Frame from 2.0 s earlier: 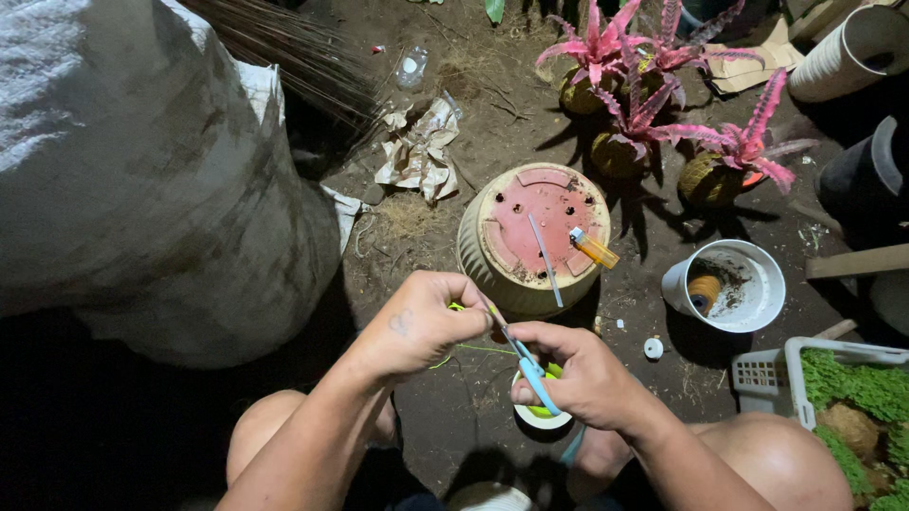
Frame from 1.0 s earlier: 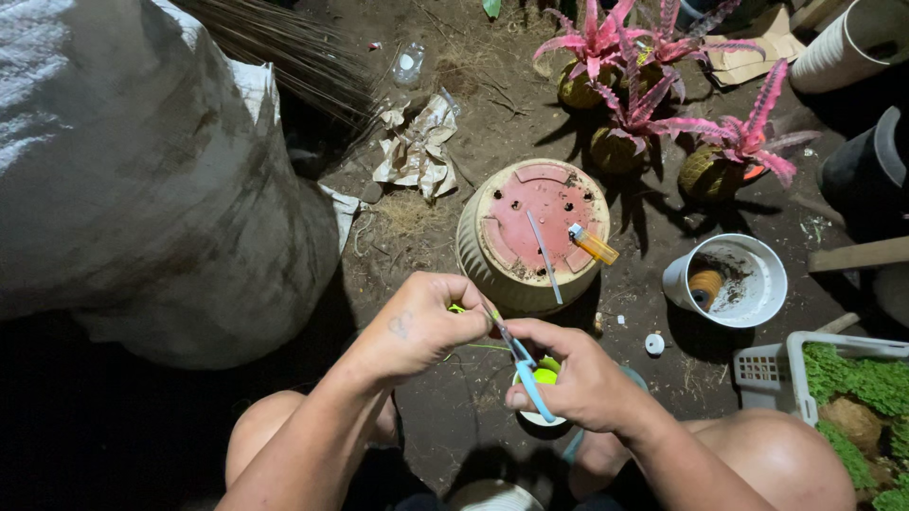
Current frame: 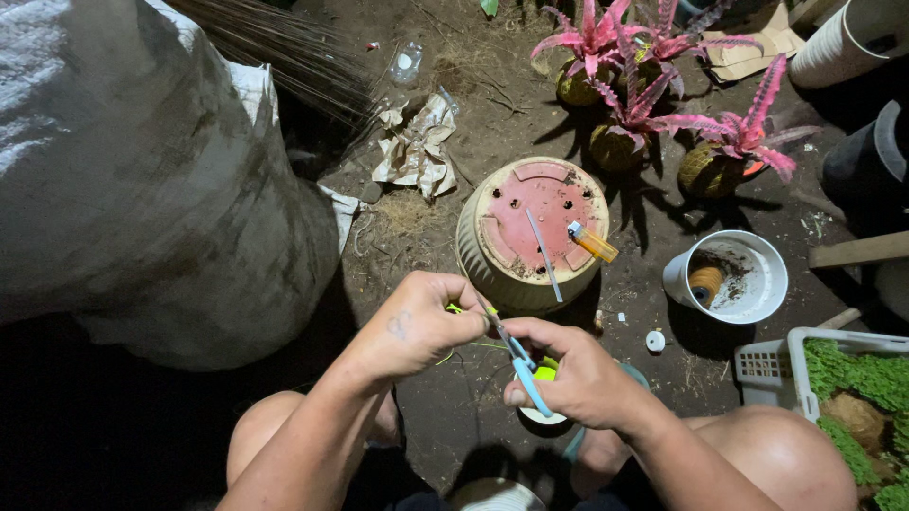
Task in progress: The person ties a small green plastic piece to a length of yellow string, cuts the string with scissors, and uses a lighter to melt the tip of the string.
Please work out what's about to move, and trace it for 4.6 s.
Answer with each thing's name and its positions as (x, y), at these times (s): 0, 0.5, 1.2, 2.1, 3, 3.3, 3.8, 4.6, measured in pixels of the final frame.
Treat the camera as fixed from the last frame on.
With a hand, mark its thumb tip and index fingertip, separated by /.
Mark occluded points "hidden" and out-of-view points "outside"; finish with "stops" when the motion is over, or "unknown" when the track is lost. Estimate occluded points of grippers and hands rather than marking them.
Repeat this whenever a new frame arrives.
light blue scissors: (520, 361) (598, 304) (521, 322) (630, 326) (602, 353) stops
orange lighter: (594, 241) (594, 241) (594, 241) (594, 241) (623, 204) (556, 301) (562, 303) (574, 293)
knotted length of neon string: (480, 309) (474, 291) (520, 304) (501, 307) (502, 297) (515, 296) stops
left hand: (478, 324)/(479, 331) (470, 300)/(472, 307) (515, 313)/(517, 313) (493, 314)/(493, 316) (494, 294)/(493, 302) (504, 294)/(505, 302) stops
right hand: (510, 397)/(500, 334) (567, 322)/(569, 269) (508, 342)/(529, 324) (630, 328)/(640, 324) (631, 193)/(627, 186) (569, 280)/(554, 266) (518, 307)/(511, 296) (552, 286)/(539, 280)

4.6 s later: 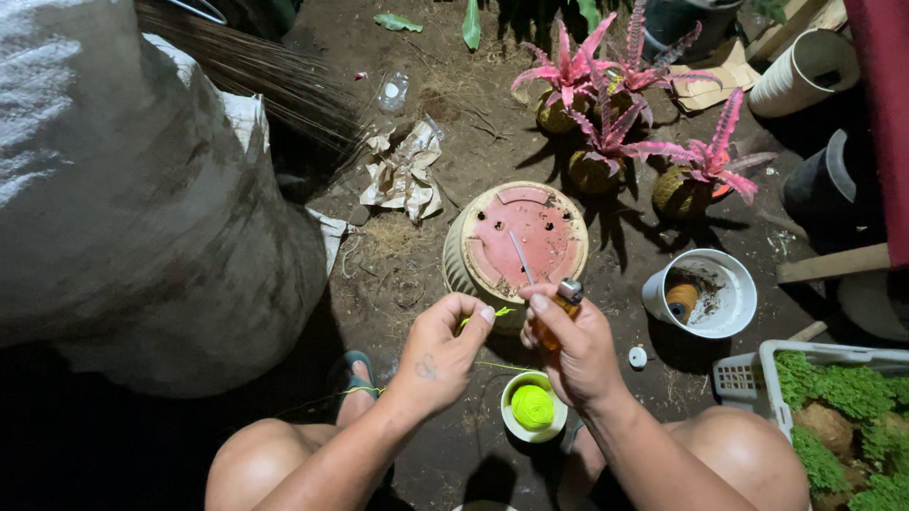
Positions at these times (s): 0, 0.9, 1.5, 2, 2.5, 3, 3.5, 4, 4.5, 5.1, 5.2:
orange lighter: (558, 309) (545, 313) (531, 324) (524, 327) (516, 326) (512, 329) (515, 332) (541, 353) (530, 336) (521, 335) (519, 335)
knotted length of neon string: (498, 312) (500, 313) (491, 305) (493, 306) (492, 310) (493, 312) (492, 320) (501, 349) (499, 321) (500, 329) (500, 329)
left hand: (491, 310)/(490, 319) (493, 317)/(493, 322) (481, 310)/(480, 314) (482, 313)/(481, 317) (483, 314)/(483, 320) (483, 315)/(485, 323) (485, 316)/(486, 325) (488, 350)/(488, 359) (488, 325)/(486, 333) stops
right hand: (537, 303)/(524, 297) (530, 310)/(516, 301) (545, 294)/(519, 322) (536, 298)/(514, 328) (531, 304)/(506, 329) (526, 306)/(502, 333) (531, 305)/(507, 332) (561, 336)/(525, 359) (544, 315)/(517, 342) (534, 313)/(510, 343) (533, 314)/(509, 342)

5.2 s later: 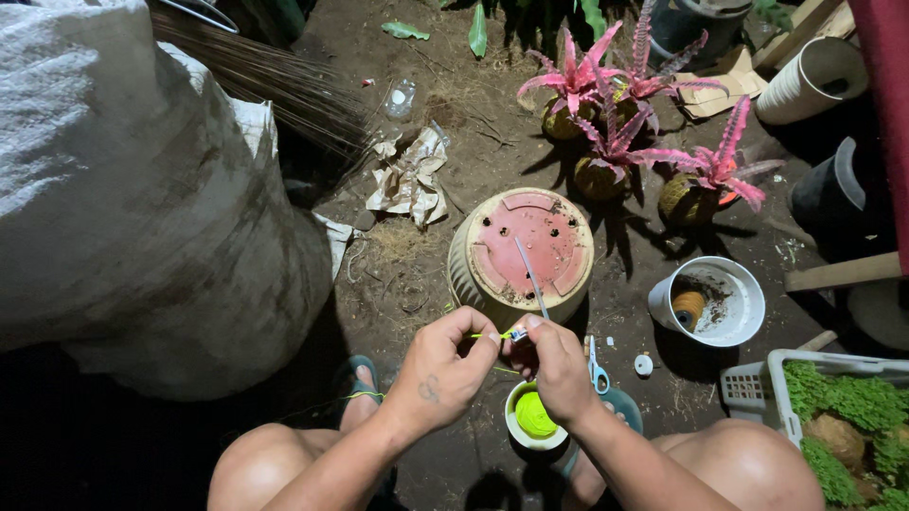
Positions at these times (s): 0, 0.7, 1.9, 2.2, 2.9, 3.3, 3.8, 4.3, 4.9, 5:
orange lighter: (521, 341) (520, 341) (606, 309) (637, 307) (549, 339) (538, 338) stops
knotted length of neon string: (503, 335) (503, 335) (508, 337) (446, 360) (503, 320) (502, 321) (506, 324) stops
left hand: (494, 334)/(493, 344) (494, 334)/(491, 343) (495, 355)/(493, 342) (515, 413)/(526, 387) (490, 328)/(490, 323) (490, 329)/(491, 324) (494, 332)/(493, 329) (500, 335)/(500, 330) stops
right hand: (536, 320)/(513, 348) (535, 321)/(513, 349) (646, 285)/(593, 298) (682, 285)/(624, 295) (569, 315)/(533, 327) (552, 313)/(528, 342) stops

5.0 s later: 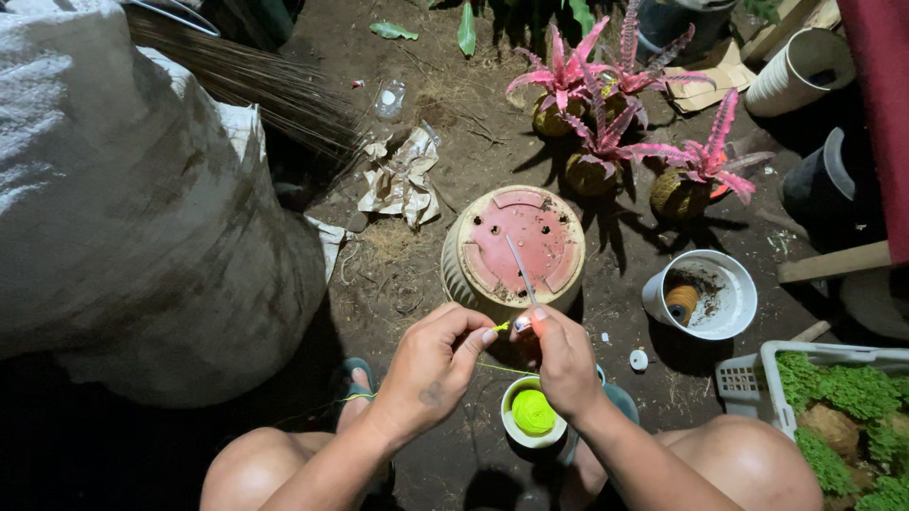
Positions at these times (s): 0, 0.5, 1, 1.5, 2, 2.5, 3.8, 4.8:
orange lighter: (523, 332) (535, 348) (537, 326) (510, 347) (503, 350) (568, 316) (558, 388) (558, 388)
knotted length of neon string: (500, 326) (500, 325) (481, 299) (454, 283) (457, 285) (449, 296) (472, 288) (454, 294)
left hand: (488, 333)/(489, 328) (488, 333)/(488, 329) (470, 308)/(479, 310) (448, 291)/(460, 290) (453, 296)/(460, 292) (443, 316)/(450, 307) (466, 305)/(475, 302) (446, 306)/(455, 302)
right hand: (540, 313)/(518, 338) (562, 326)/(526, 346) (518, 329)/(511, 315) (477, 355)/(474, 340) (468, 368)/(470, 363) (555, 312)/(554, 294) (718, 337)/(699, 299) (454, 354)/(453, 340)

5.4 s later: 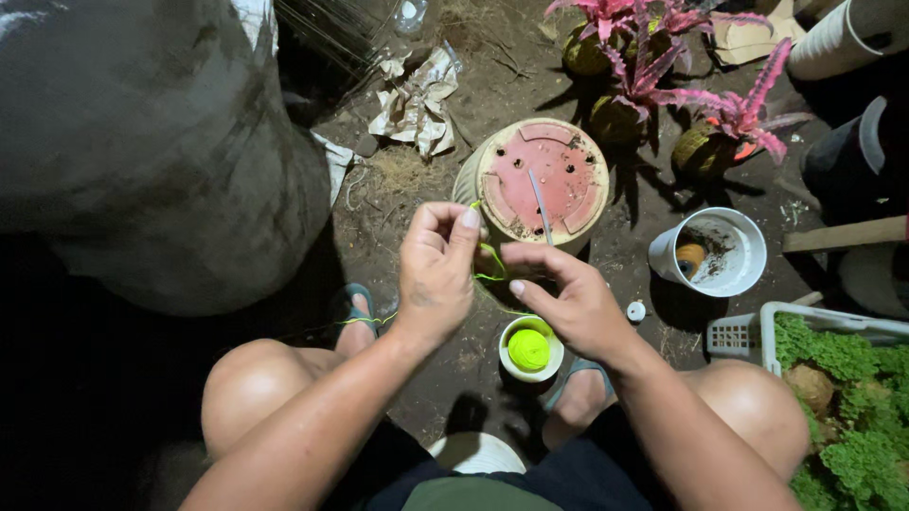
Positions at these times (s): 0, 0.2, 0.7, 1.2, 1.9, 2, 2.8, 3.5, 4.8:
ball of neon yellow string: (528, 349) (528, 349) (528, 349) (528, 349) (514, 340) (511, 346) (580, 350) (474, 272) (491, 229)
knotted length of neon string: (480, 234) (481, 225) (406, 198) (427, 239) (449, 234) (450, 235) (425, 280) (400, 325) (400, 325)
left hand: (472, 217)/(472, 218) (472, 232)/(476, 233) (390, 209)/(398, 212) (419, 244)/(412, 248) (440, 239)/(430, 237) (444, 240)/(434, 237) (455, 301)/(469, 247) (533, 331)/(483, 190) (477, 243)/(454, 180)
right hand: (518, 288)/(508, 266) (495, 290)/(483, 258) (457, 323)/(453, 318) (528, 328)/(532, 317) (511, 363)/(544, 332) (512, 368)/(541, 331) (661, 275)/(579, 232) (516, 251)/(518, 235) (507, 286)/(512, 201)

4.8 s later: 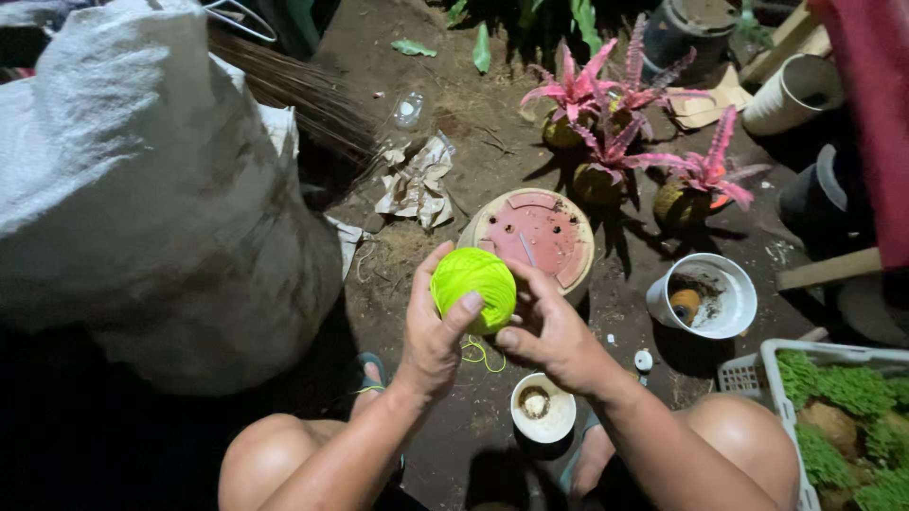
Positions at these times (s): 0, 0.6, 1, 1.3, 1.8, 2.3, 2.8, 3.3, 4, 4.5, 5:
ball of neon yellow string: (473, 291) (589, 272) (634, 276) (547, 324) (511, 352) (440, 278) (429, 276) (494, 349) (465, 298) (489, 372) (453, 286)
knotted length of neon string: (480, 355) (480, 355) (480, 355) (480, 355) (463, 357) (449, 359) (446, 364) (451, 362) (459, 360) (461, 350) (463, 340)
left hand: (472, 299)/(450, 247) (489, 304)/(494, 312) (527, 366)/(518, 325) (437, 283)/(464, 248) (472, 318)/(510, 294) (416, 262)/(428, 249) (398, 256)/(420, 255) (506, 343)/(483, 307) (439, 275)/(455, 271) (489, 353)/(493, 329) (443, 266)/(424, 257)
right hand: (501, 335)/(501, 262) (633, 293)/(581, 242) (676, 311)/(620, 219) (571, 377)/(559, 255) (546, 394)/(517, 269) (499, 348)/(487, 339) (476, 396)/(468, 396) (512, 308)/(512, 322) (476, 372)/(470, 366) (504, 334)/(508, 338) (476, 353)/(468, 355)

